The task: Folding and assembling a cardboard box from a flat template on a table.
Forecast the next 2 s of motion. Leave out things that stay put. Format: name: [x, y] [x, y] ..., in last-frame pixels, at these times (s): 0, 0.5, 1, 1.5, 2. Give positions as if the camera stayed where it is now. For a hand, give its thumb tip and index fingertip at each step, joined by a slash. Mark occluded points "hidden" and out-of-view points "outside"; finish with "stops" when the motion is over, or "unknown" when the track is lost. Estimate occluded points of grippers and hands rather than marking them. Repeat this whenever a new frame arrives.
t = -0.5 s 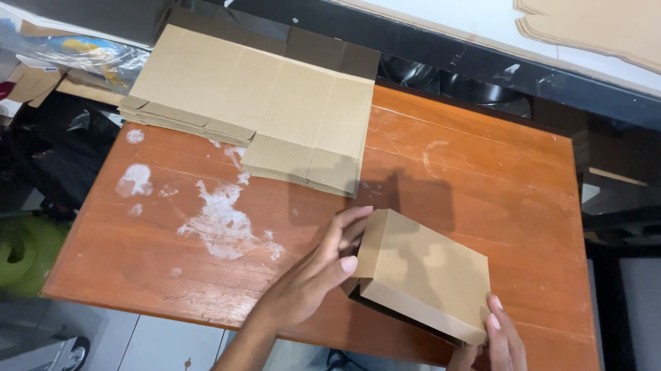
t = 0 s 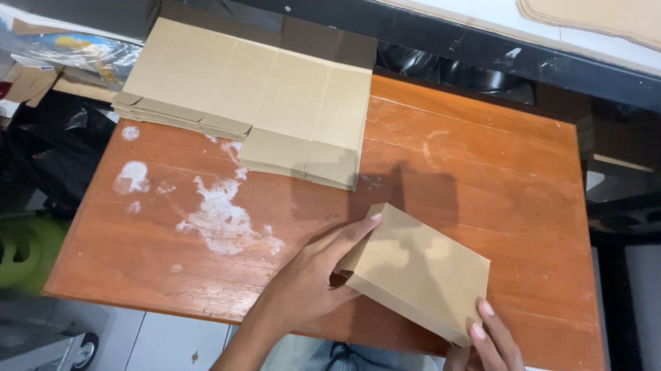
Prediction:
left hand: [373, 283]/[378, 217] [364, 316]/[365, 229] [358, 284]/[379, 251] [362, 292]/[379, 254] [361, 320]/[379, 218]
right hand: [475, 328]/[476, 326] [473, 324]/[463, 317] [458, 314]/[456, 311] [450, 317]/[459, 304] [478, 362]/[512, 238]

